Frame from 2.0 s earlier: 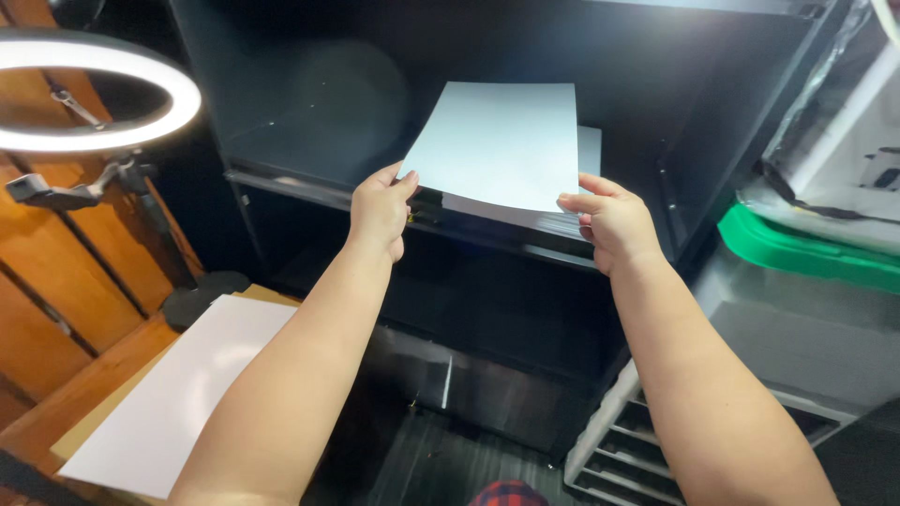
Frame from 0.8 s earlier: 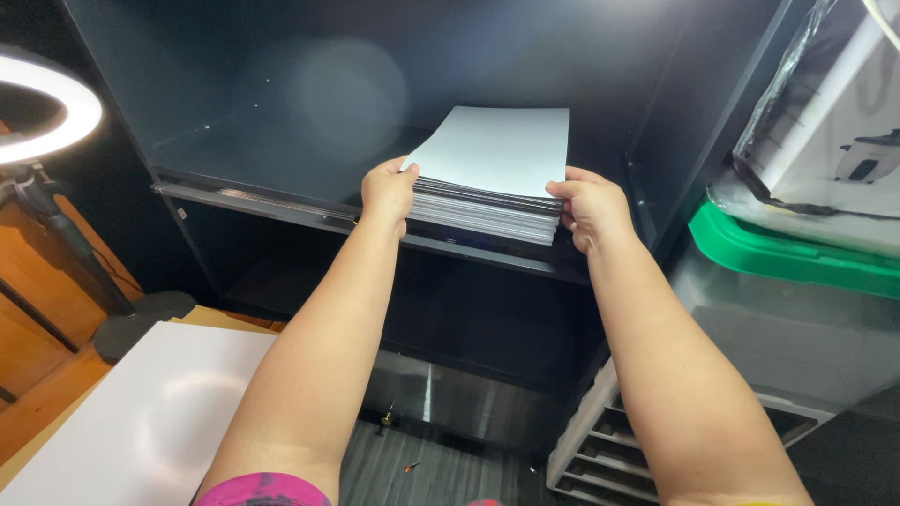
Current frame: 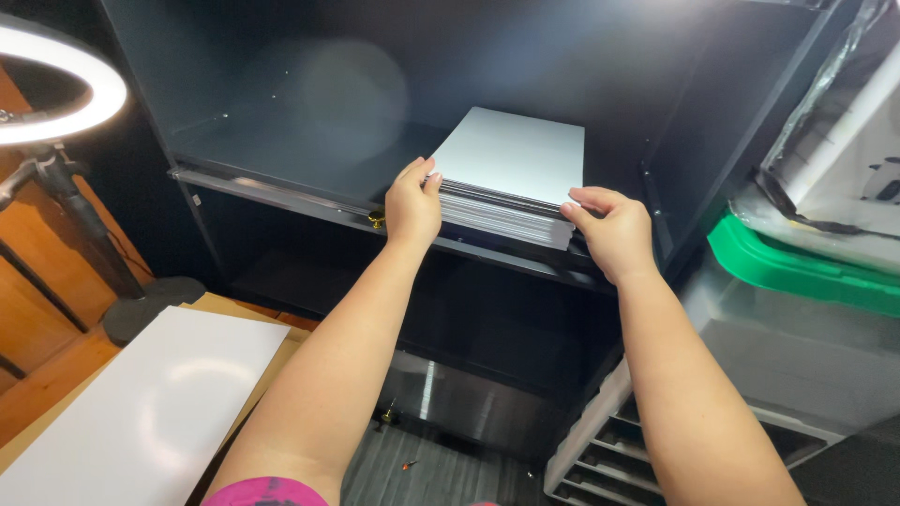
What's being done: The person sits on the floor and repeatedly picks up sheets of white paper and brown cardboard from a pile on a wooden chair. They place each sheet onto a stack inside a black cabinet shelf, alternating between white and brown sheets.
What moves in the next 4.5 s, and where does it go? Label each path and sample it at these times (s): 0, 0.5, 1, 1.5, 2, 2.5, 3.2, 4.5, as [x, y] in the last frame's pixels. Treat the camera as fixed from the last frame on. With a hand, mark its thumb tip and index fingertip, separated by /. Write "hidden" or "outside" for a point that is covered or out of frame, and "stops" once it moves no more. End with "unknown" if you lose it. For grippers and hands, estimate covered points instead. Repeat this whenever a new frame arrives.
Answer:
white paper sheet: [512, 153] [512, 155] [486, 165] stops
white paper sheet: [157, 408] [157, 408] [157, 408] [157, 408] [157, 408] [146, 423] stops
left hand: [435, 176]/[430, 163] [433, 178]/[434, 164] [359, 306]/[357, 279] [140, 500]/[125, 479] outside outside outside outside
right hand: [563, 208]/[574, 191] [569, 210]/[574, 196] [514, 244]/[519, 238] [322, 385]/[317, 377] outside/[166, 497] outside/[153, 497] outside/[161, 500] [194, 505]/[195, 472]

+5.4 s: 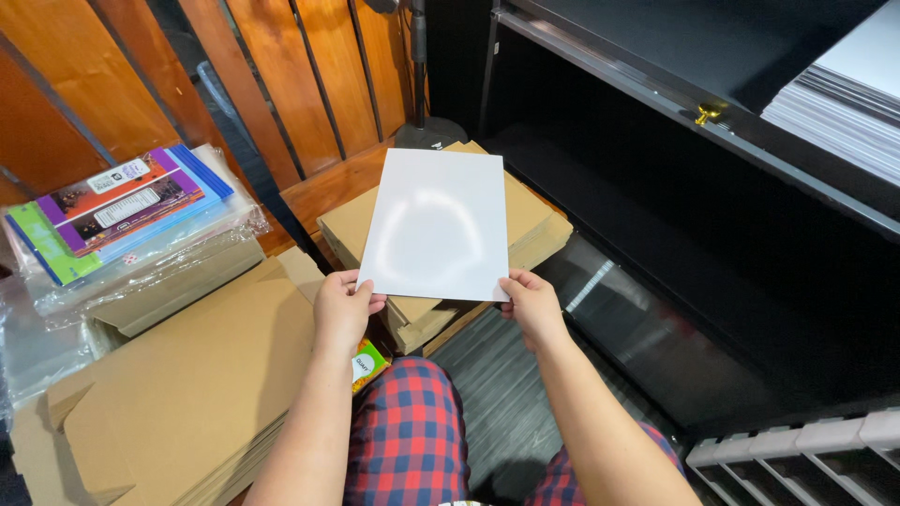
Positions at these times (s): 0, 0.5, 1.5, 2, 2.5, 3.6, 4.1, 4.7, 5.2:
white paper sheet: [439, 222] [440, 222] [463, 181] [689, 47] outside outside outside outside outside
left hand: [367, 282]/[359, 276] [363, 282]/[357, 277] [386, 228]/[380, 205] [591, 95]/[579, 63] [830, 52]/[809, 34] [862, 48]/[850, 35] [862, 54]/[847, 46] [850, 62]/[826, 51] [826, 64]/[831, 48]
right hand: [502, 280]/[498, 274] [504, 278]/[503, 278] [541, 238]/[551, 217] [823, 153]/[839, 119] outside outside outside outside outside

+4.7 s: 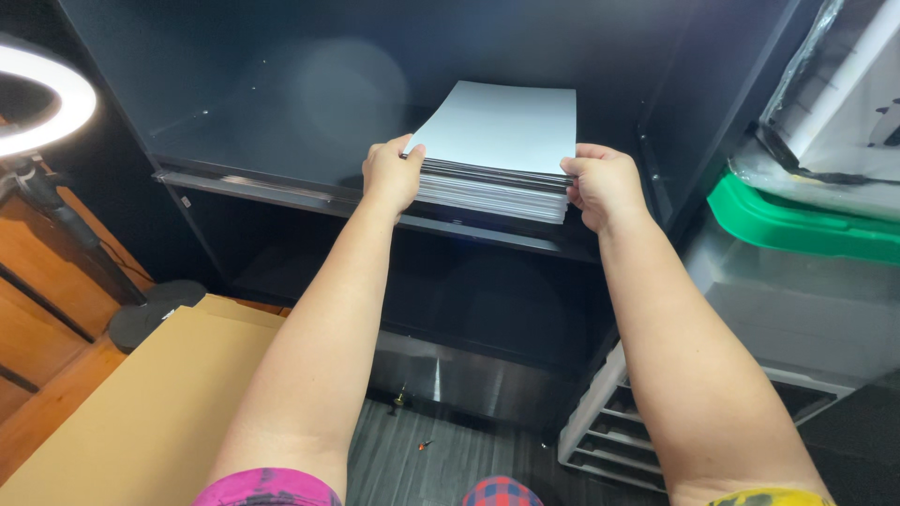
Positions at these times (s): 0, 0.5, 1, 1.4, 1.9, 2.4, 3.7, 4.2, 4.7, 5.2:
white paper sheet: [502, 126] [501, 126] [501, 125] [470, 136] stops
brown cardboard sheet: [162, 410] [162, 410] [162, 410] [162, 410] [162, 410] [162, 410] [192, 403] [188, 403] [186, 404] [185, 412]
left hand: [420, 149]/[410, 142] [408, 154]/[408, 141] [481, 216]/[483, 161] [474, 275]/[466, 229] [232, 462]/[224, 436] outside [25, 499]/outside [30, 500]/outside outside outside
right hand: [561, 165]/[567, 152] [562, 169]/[564, 150] [510, 221]/[521, 169] [497, 236]/[513, 173] [495, 236]/[521, 180] [353, 357]/[346, 334] outside/[188, 500] outside/[204, 495] [259, 474]/[269, 427] [287, 433]/[297, 388]

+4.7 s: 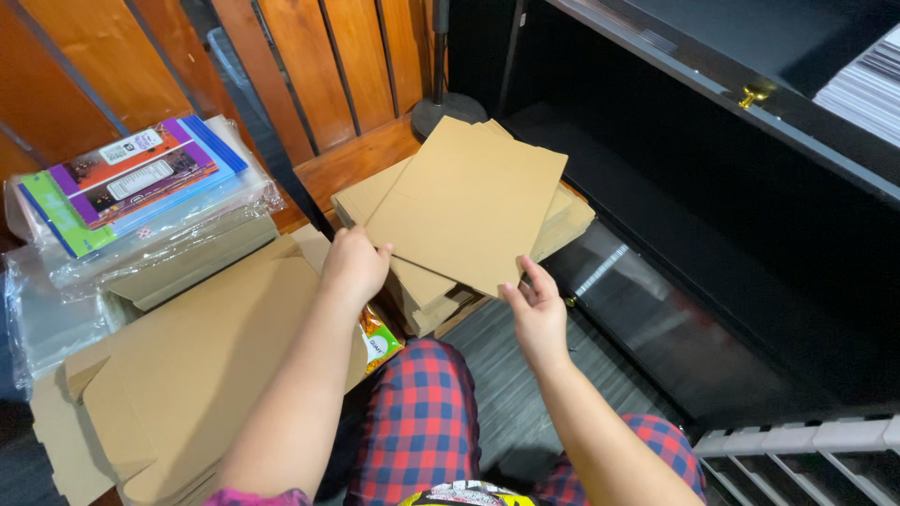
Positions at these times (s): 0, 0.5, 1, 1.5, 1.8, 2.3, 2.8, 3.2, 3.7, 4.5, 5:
brown cardboard sheet: [470, 202] [472, 208] [476, 210] [480, 181] [554, 121] outside outside outside outside outside outside
left hand: [385, 248]/[361, 238] [414, 298]/[387, 276] [414, 295]/[392, 273] [414, 283]/[389, 256] [466, 234]/[436, 197] [727, 103]/[687, 52] outside outside outside/[867, 16] outside/[877, 16] [718, 125]/[697, 91]
right hand: [504, 286]/[523, 256] [536, 270]/[556, 239] [551, 274]/[562, 255] [562, 258]/[570, 234] [656, 202]/[668, 172] outside outside outside outside outside outside

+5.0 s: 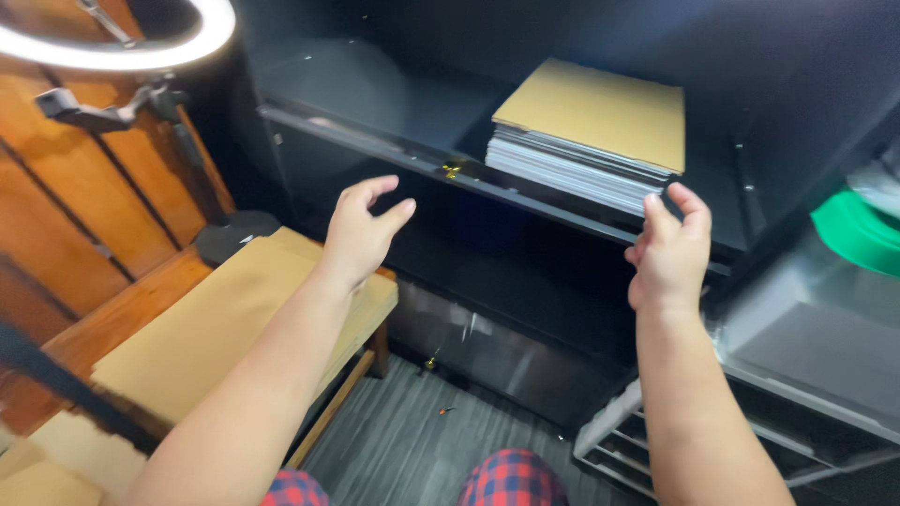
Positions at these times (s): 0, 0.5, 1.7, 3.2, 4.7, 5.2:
left hand: [412, 208]/[395, 184] [252, 378]/[232, 358] [262, 425]/[240, 390] [247, 427]/[230, 403] [215, 440]/[196, 421] [211, 438]/[186, 418]
right hand: [652, 197]/[673, 188] [447, 289]/[449, 282] [280, 400]/[273, 372] [245, 423]/[270, 414] [346, 363]/[350, 340] [343, 365]/[351, 344]

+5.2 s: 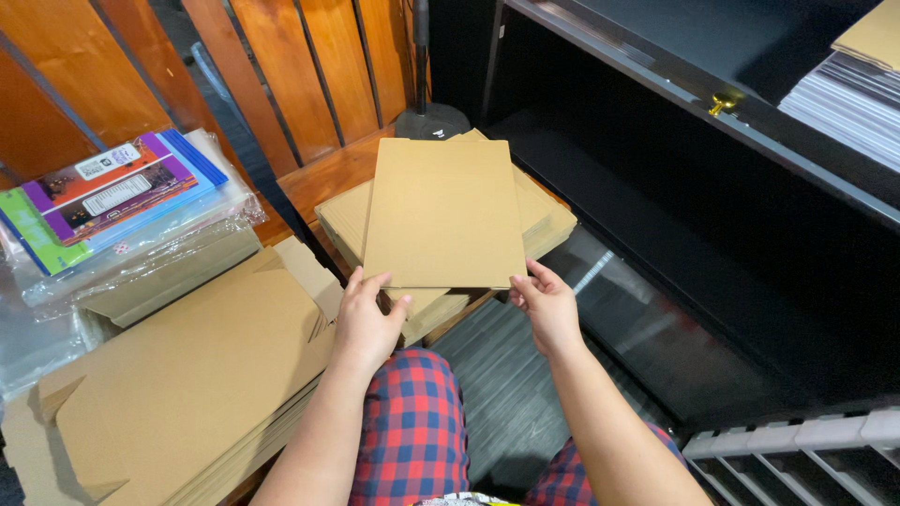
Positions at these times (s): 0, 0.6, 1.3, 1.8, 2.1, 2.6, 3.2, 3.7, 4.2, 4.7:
brown cardboard sheet: [444, 212] [461, 171] [856, 18] outside outside outside outside outside stops
left hand: [408, 301]/[389, 277] [410, 276]/[397, 250] [678, 119]/[679, 81] [839, 47]/[860, 16] [851, 33]/[859, 14] [854, 38]/[838, 19] [856, 37]/[850, 15] [851, 35]/[849, 15] [847, 35]/[846, 17] [857, 32]/[851, 11]
right hand: [515, 278]/[524, 261] [551, 239]/[553, 213] outside outside outside outside outside outside outside outside

